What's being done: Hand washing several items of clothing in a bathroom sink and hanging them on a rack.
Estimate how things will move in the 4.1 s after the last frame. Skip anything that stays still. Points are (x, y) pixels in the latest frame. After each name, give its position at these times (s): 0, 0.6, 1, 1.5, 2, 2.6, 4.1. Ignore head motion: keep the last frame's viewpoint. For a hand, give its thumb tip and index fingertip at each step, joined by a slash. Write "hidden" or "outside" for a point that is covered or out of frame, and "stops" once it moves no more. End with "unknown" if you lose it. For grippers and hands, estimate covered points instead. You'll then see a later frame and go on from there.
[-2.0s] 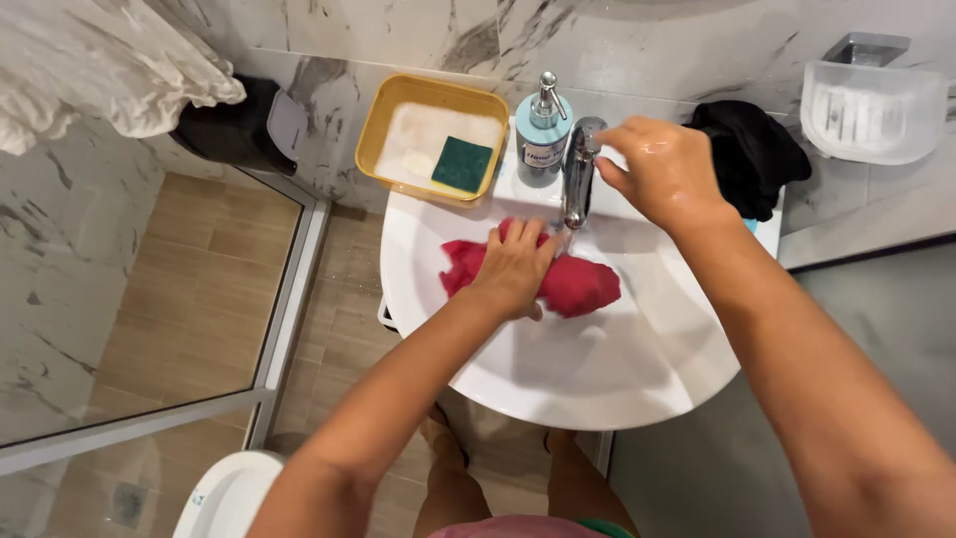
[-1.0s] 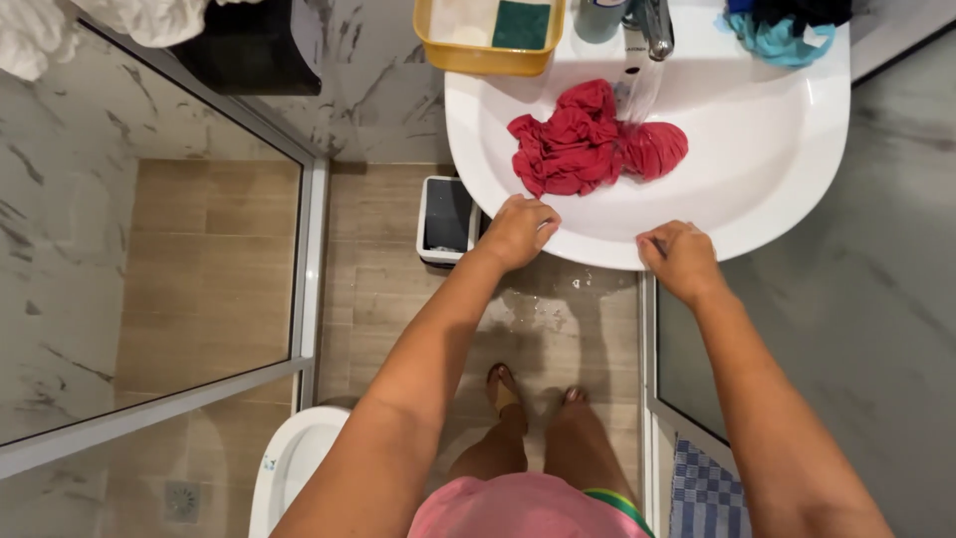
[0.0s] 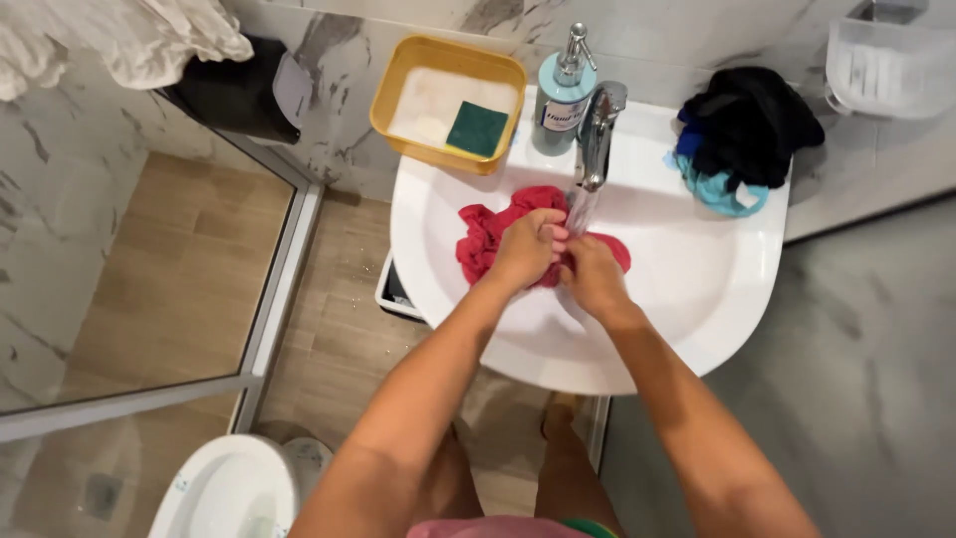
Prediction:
red shirt: (526, 236) (531, 234) (561, 229) (555, 237) (578, 232) (547, 238) (604, 255)
left hand: (548, 229)/(561, 217) (593, 190)/(596, 200) (572, 219)/(556, 206) (597, 194)/(574, 201) (568, 245)/(552, 225) (546, 195)/(530, 193) (531, 230)/(549, 219)
right hand: (562, 270)/(557, 257) (574, 237)/(574, 241) (631, 182)/(597, 183) (612, 197)/(576, 211) (643, 209)/(621, 209) (615, 203)/(585, 223) (670, 259)/(674, 260)

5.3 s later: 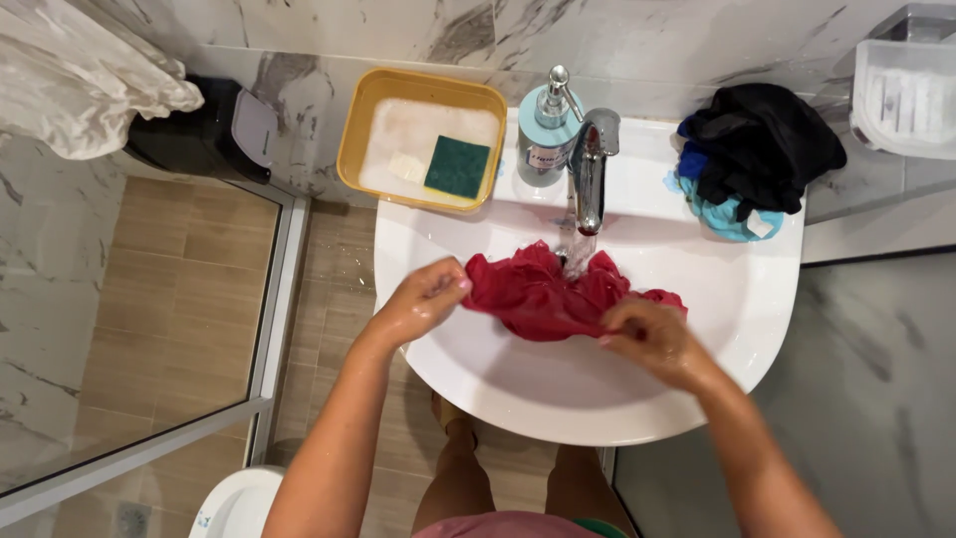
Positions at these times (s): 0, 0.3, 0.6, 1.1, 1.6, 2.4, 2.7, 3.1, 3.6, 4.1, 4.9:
red shirt: (556, 296) (571, 313) (564, 310) (585, 280) (571, 287) (587, 289) (595, 296) (690, 288) (569, 331) (510, 248) (439, 241)
left hand: (468, 285)/(464, 293) (530, 314)/(515, 287) (484, 278)/(496, 277) (417, 257)/(413, 251) (470, 316)/(477, 311) (531, 303)/(534, 293) (517, 285)/(514, 272) (540, 96)/(620, 35) (605, 352)/(610, 287) (427, 269)/(448, 223) (257, 148)/(313, 109)
right hand: (604, 341)/(612, 331) (518, 390)/(519, 380) (589, 325)/(581, 292) (710, 320)/(708, 304) (574, 333)/(556, 299) (640, 347)/(637, 311) (680, 268)/(651, 257) outside (609, 278)/(594, 263) (665, 289)/(661, 258) (640, 313)/(637, 287)

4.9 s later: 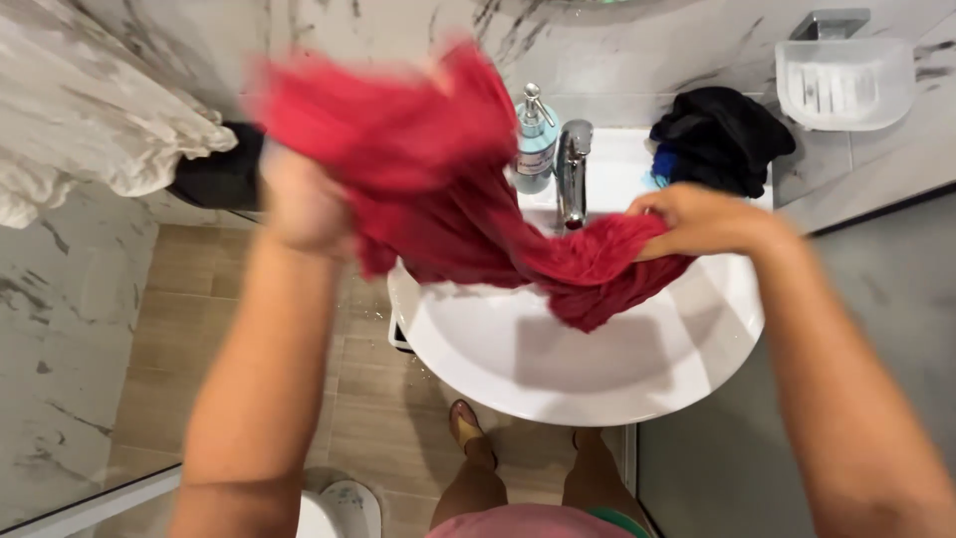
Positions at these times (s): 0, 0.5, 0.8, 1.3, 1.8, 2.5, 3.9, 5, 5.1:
red shirt: (456, 194) (553, 260) (584, 271) (578, 272) (552, 260) (571, 251) (576, 273) (589, 277) (588, 278)
chrome faucet handle: (578, 138) (578, 138) (578, 138) (578, 138) (578, 138) (578, 138) (578, 138) (578, 138) (617, 118)
left hand: (312, 104)/(354, 75) (481, 251)/(494, 228) (584, 269)/(591, 261) (581, 271)/(567, 240) (503, 243)/(515, 228) (570, 269)/(561, 230) (570, 232)/(573, 220) (603, 257)/(597, 231) (605, 252)/(587, 246)
right hand: (636, 258)/(632, 239) (574, 250)/(582, 234) (580, 267)/(588, 249) (574, 242)/(562, 243) (579, 242)/(577, 239) (617, 247)/(613, 242) (586, 245)/(573, 244) (625, 164)/(636, 117) (615, 158)/(619, 116)

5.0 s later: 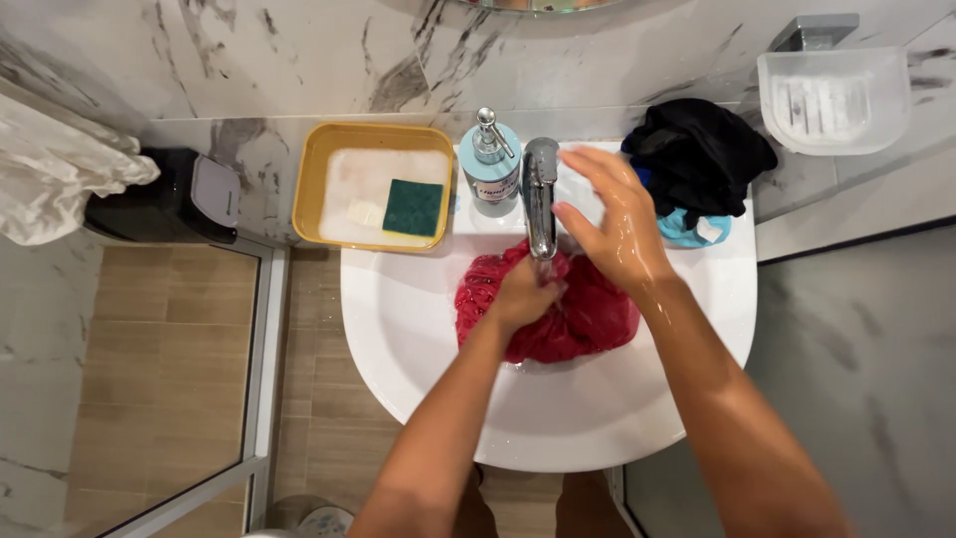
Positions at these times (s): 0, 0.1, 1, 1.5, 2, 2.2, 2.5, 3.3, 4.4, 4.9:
red shirt: (556, 311) (557, 311) (523, 278) (364, 221) (560, 307) (545, 320) (520, 325) (532, 302) (539, 299) (517, 297)
chrome faucet handle: (544, 158) (546, 156) (530, 173) stops
left hand: (568, 290)/(562, 260) (572, 282)/(553, 276) (487, 193)/(505, 192) (365, 190)/(392, 125) (512, 365)/(478, 292) (573, 342)/(512, 283) (467, 280)/(458, 260) (536, 334)/(525, 287) (562, 322)/(521, 234) (551, 349)/(569, 279)
right hand: (567, 201)/(574, 149) (554, 196)/(551, 151) (564, 348)/(594, 260) (557, 273)/(566, 241) (598, 289)/(593, 268) (545, 343)/(565, 285) (569, 349)/(575, 283) (561, 237)/(588, 250) (550, 286)/(536, 283) (475, 245)/(471, 257)

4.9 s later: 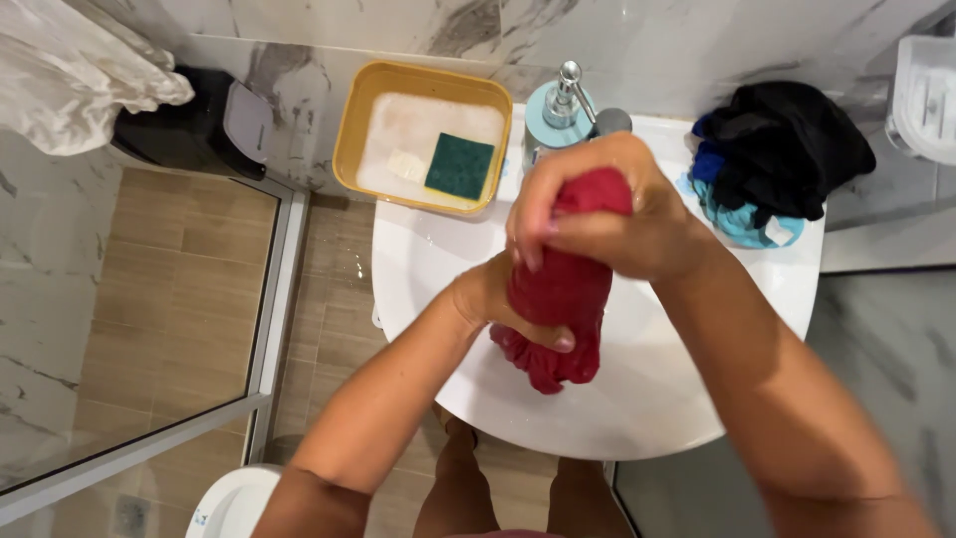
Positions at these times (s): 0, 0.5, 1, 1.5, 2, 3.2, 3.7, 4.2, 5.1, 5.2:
red shirt: (565, 287) (567, 180) (685, 251) (686, 277) (706, 334) (468, 349) (470, 335) (473, 342) (488, 341) (495, 352)
left hand: (582, 343)/(609, 280) (583, 241)/(598, 190) (643, 212)/(647, 217) (608, 320)/(539, 227) (595, 295)/(613, 254) (510, 274)/(528, 287) (543, 272)/(538, 260) (516, 225)/(530, 253) (546, 312)/(552, 284) (549, 305)/(552, 281)
right hand: (545, 230)/(539, 240) (558, 272)/(527, 246) (544, 262)/(540, 230) (585, 217)/(631, 198) (564, 290)/(554, 261) (586, 277)/(565, 261) (612, 262)/(537, 267) (551, 258)/(588, 284) (545, 331)/(554, 328) (542, 335)/(559, 331)

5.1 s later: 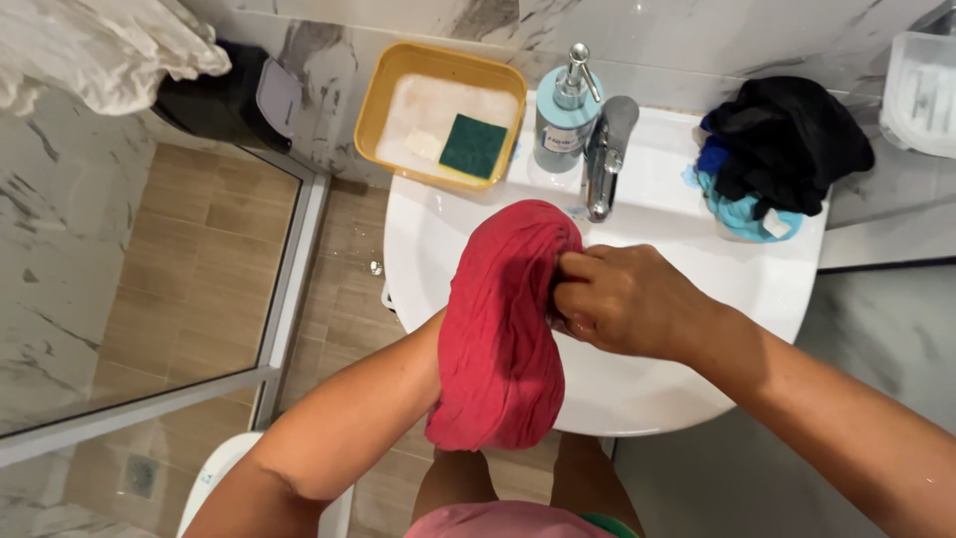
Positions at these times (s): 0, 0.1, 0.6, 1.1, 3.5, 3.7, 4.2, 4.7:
red shirt: (502, 323) (507, 334) (258, 382) (111, 376) outside outside outside hidden
left hand: (559, 300)/(567, 272) (562, 293)/(567, 269) (328, 273)/(323, 264) (35, 399)/outside unknown
right hand: (563, 316)/(573, 313) (560, 320)/(578, 316) (445, 248)/(457, 185) (197, 384)/(169, 300) outside unknown

